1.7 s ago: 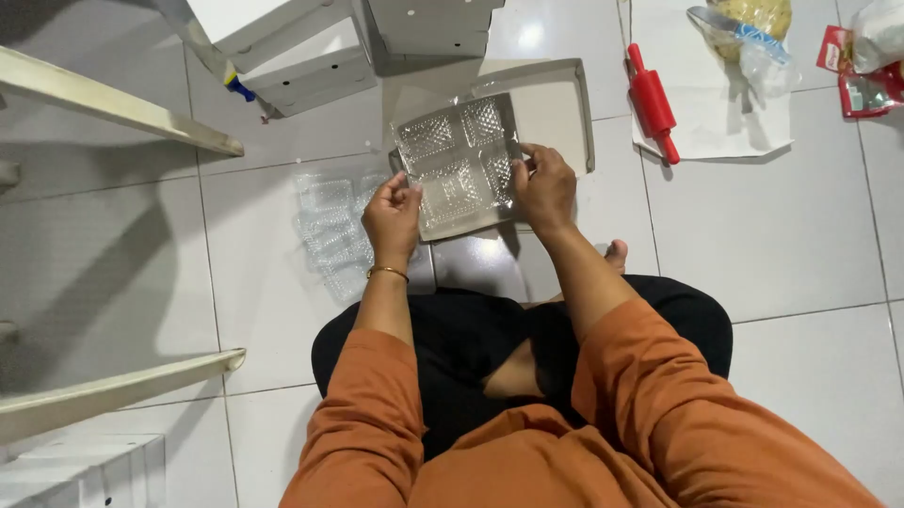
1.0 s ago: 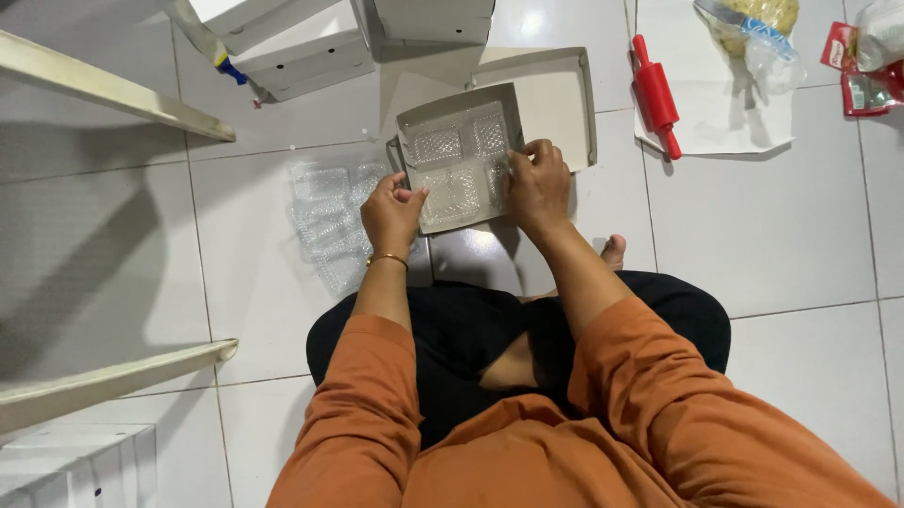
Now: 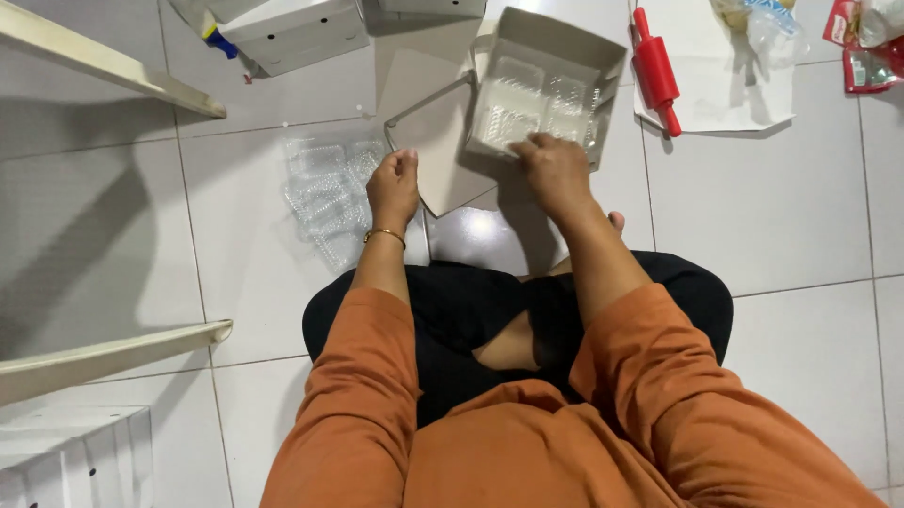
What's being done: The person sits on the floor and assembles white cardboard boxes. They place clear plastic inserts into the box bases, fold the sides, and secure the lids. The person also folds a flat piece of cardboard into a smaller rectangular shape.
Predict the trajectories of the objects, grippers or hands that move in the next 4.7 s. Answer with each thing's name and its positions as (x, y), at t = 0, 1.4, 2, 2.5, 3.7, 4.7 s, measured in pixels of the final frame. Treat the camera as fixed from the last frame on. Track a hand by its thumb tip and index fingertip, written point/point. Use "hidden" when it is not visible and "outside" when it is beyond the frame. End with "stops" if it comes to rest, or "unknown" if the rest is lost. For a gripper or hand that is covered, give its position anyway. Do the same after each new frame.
clear plastic compartment insert: (537, 110) (385, 123) (461, 119) (462, 121) hidden hidden
white cardboard box base: (545, 90) (386, 106) (468, 105) (440, 114) stops
white cardboard box lid: (441, 147) (527, 165) (527, 165) (601, 169) (466, 64) (461, 104)
left hand: (415, 153)/(410, 154) (457, 213)/(444, 203) (435, 199)/(429, 198) (402, 169)/(402, 175) (408, 135)/(399, 120) (424, 152)/(402, 143)
right hand: (521, 157)/(513, 148) (404, 183)/(397, 176) (477, 196)/(467, 154) (550, 168)/(551, 180) (534, 57)/(547, 12) (517, 138)/(526, 123)

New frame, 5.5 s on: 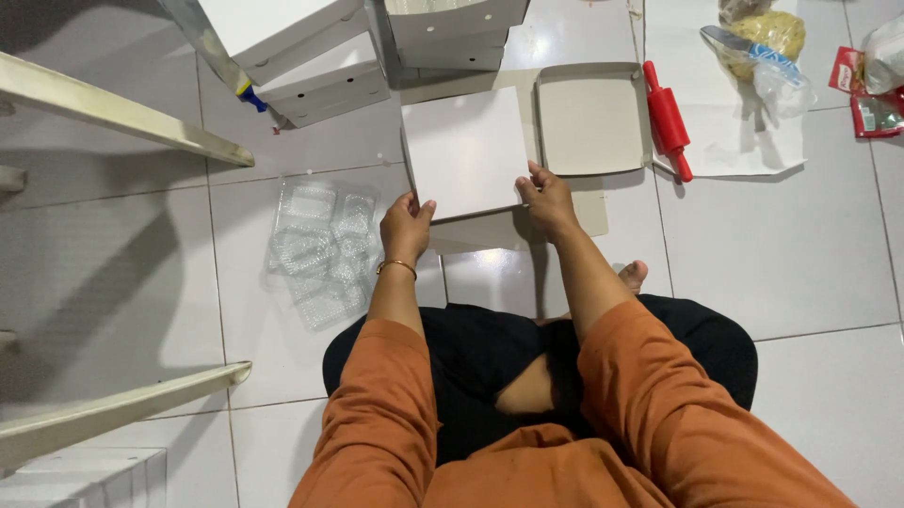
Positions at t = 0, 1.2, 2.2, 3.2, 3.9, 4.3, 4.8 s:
white cardboard box base: (468, 164) (424, 151) (441, 161) (446, 183) (457, 197) (465, 198) (466, 184)
white cardboard box lid: (466, 152) (464, 195) (467, 196) (476, 201) (489, 208) (489, 206) (484, 191)
left hand: (433, 203)/(415, 197) (413, 163)/(397, 152) (411, 162)/(401, 154) (406, 174)/(410, 158) (425, 182)/(426, 169) (425, 184)/(424, 173) (412, 162)/(414, 150)
right hand: (523, 179)/(529, 165) (482, 142)/(491, 139) (494, 104)/(503, 139) (398, 164)/(424, 158) (400, 164)/(427, 166) (400, 158)/(424, 162) (395, 137)/(423, 144)

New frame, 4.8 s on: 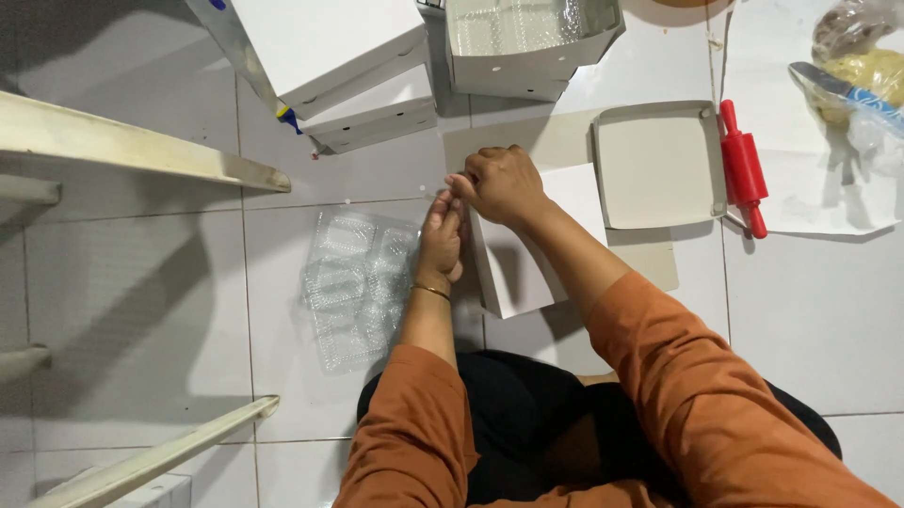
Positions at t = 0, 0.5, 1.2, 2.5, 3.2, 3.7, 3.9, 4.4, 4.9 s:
white cardboard box base: (531, 246) (509, 211) (525, 201) (451, 196) (395, 192) stops
white cardboard box lid: (540, 238) (510, 204) (526, 193) (450, 186) (395, 179) stops
white cardboard box lid: (658, 165) (658, 165) (658, 165) (658, 165) (658, 165) (651, 161) (646, 160) (661, 123) (581, 175)
white cardboard box base: (531, 34) (531, 34) (531, 34) (536, 16) (556, 191) (522, 207) (522, 207) (543, 209) (559, 266)
clear plastic compartment insert: (520, 25) (520, 25) (520, 25) (531, 7) (552, 212) (522, 219) (522, 218) (542, 222) hidden
left hand: (461, 199)/(464, 186) (466, 196)/(441, 180) (469, 246)/(456, 228) (533, 255)/(522, 227) (487, 259)/(468, 224) (477, 254)/(455, 233) (469, 254)/(458, 234) (489, 255)/(478, 230) (495, 252)/(504, 232)
right hand: (447, 176)/(476, 182) (540, 169)/(556, 154) (606, 228)/(590, 214) (553, 80)/(559, 11) (583, 251)/(587, 259) (607, 237)/(611, 215) (595, 228)/(601, 210) (644, 197)/(668, 204) (691, 220)/(678, 224)

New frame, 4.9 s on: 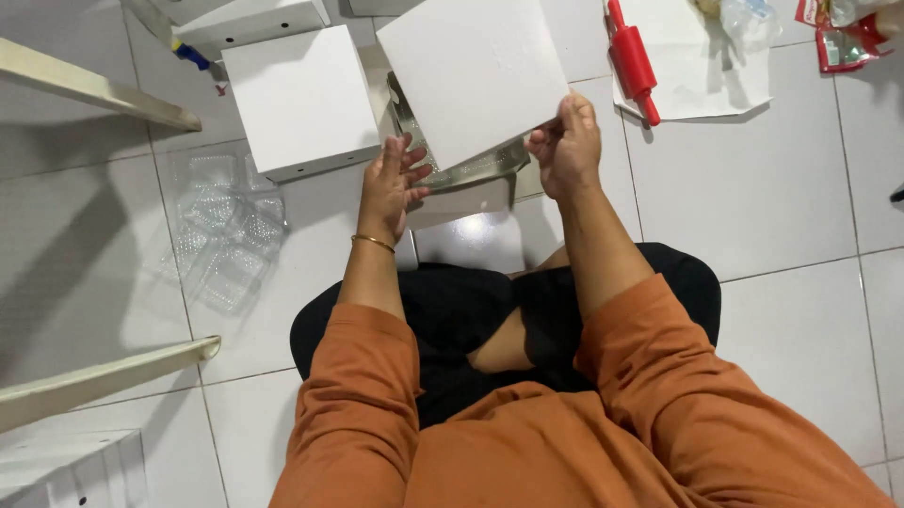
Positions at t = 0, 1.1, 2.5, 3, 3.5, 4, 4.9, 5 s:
white cardboard box lid: (473, 73) (458, 114) (445, 114) (446, 110) (440, 110) (440, 110) (451, 125) (451, 125)
white cardboard box base: (459, 158) (459, 130) (446, 128) (446, 124) (440, 123) (440, 121) (452, 134) (452, 133)
left hand: (388, 140)/(409, 137) (429, 168)/(394, 145) (414, 194)/(407, 180) (417, 194)/(398, 170) (397, 180)/(391, 172) (391, 181)/(390, 169) (413, 147)/(382, 142) (412, 146)/(385, 143)
right hand: (570, 95)/(561, 103) (522, 155)/(516, 156) (473, 178)/(482, 138) (468, 174)/(482, 132) (470, 176)/(476, 138) (468, 173)/(475, 138) (492, 68)/(512, 38) (481, 53)/(493, 37)

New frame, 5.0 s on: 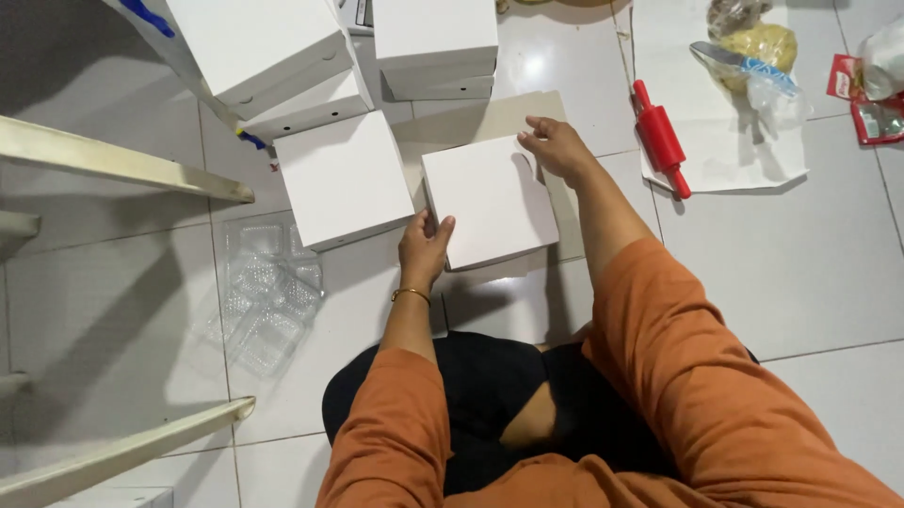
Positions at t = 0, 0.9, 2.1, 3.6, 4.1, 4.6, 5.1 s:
white cardboard box lid: (490, 202) (497, 215) (514, 223) (516, 214) (517, 214) (518, 218) (519, 210)
white cardboard box base: (490, 207) (494, 216) (502, 231) (506, 222) (510, 225) (509, 230) (517, 222)
left hand: (452, 218)/(426, 213) (450, 205)/(440, 204) (447, 223)/(432, 196) (449, 200)/(446, 182) (442, 209)/(447, 201) (451, 253)/(449, 246) (465, 272)/(462, 259)
right hand: (519, 134)/(530, 118) (526, 127)/(534, 161) (425, 194)/(456, 184) (427, 181)/(445, 176) (425, 184)/(440, 178) (488, 260)/(489, 236) (494, 278)/(463, 262)

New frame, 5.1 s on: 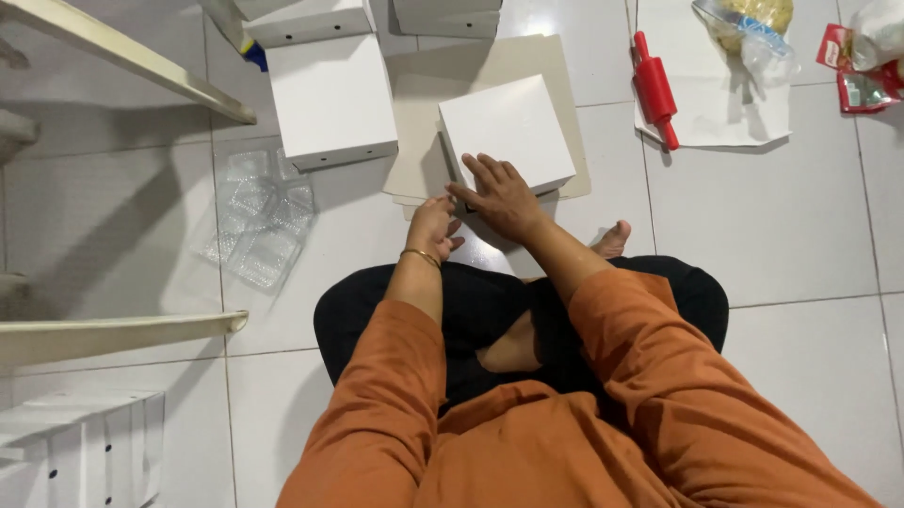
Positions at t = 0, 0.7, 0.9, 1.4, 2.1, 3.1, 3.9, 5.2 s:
white cardboard box lid: (507, 137) (512, 105) (511, 99) (512, 98) (512, 101) (513, 97) (485, 57) (472, 56)
white cardboard box base: (504, 150) (510, 116) (510, 111) (511, 110) (509, 111) (511, 108) (445, 64) (439, 64)
left hand: (452, 201)/(450, 191) (457, 171)/(457, 167) (459, 165)/(458, 160) (456, 163)/(458, 157) (454, 165)/(455, 158) (462, 163)/(459, 157) (451, 123)/(443, 102) (467, 127)/(482, 117)
right hand: (479, 207)/(450, 184) (458, 163)/(454, 141) (459, 159)/(455, 135) (460, 158)/(458, 133) (458, 160)/(452, 138) (467, 155)/(462, 143) (469, 110)/(480, 72) (486, 112)/(485, 86)

